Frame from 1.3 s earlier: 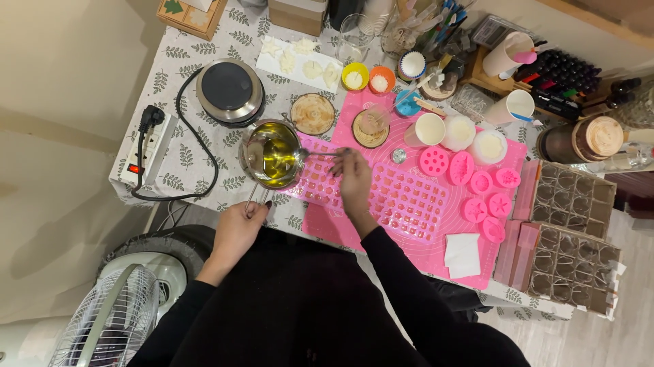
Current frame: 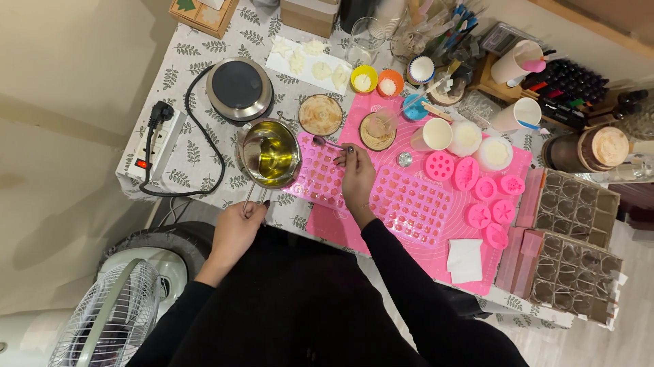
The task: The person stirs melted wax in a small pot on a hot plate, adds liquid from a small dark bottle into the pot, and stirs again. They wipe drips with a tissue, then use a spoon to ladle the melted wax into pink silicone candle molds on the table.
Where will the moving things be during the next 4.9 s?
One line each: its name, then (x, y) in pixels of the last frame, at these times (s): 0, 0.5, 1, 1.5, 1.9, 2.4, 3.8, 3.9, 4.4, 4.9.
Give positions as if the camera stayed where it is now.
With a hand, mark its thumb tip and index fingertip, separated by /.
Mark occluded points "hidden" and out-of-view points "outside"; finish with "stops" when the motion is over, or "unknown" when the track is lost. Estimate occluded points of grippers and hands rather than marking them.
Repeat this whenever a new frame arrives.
metal spoon: (333, 146) (305, 161) (330, 150) (338, 148) (314, 161) (316, 162) (317, 155) (324, 153) (332, 152) (310, 158)
right hand: (351, 151)/(343, 147) (330, 157)/(319, 158) (358, 149)/(347, 149) (356, 152)/(349, 149) (341, 156)/(330, 157) (343, 158)/(332, 160) (345, 153)/(333, 153) (352, 151)/(341, 151) (350, 154)/(342, 153) (333, 153)/(323, 155)

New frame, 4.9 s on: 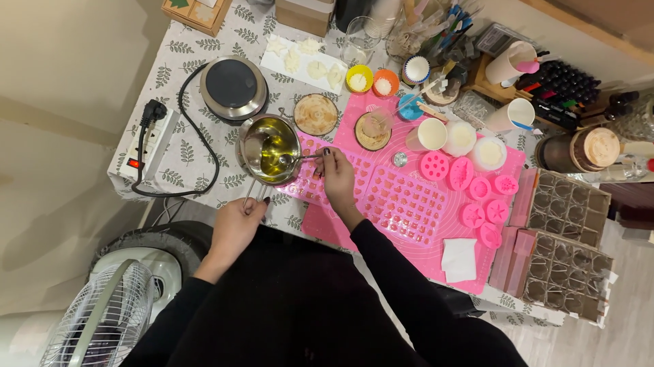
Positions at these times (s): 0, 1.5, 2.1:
small steel melting pot: (270, 149) (268, 152) (257, 152)
metal spoon: (305, 157) (303, 160) (318, 162)
right hand: (327, 152)/(317, 154) (327, 154)/(316, 156) (346, 159)/(334, 160)

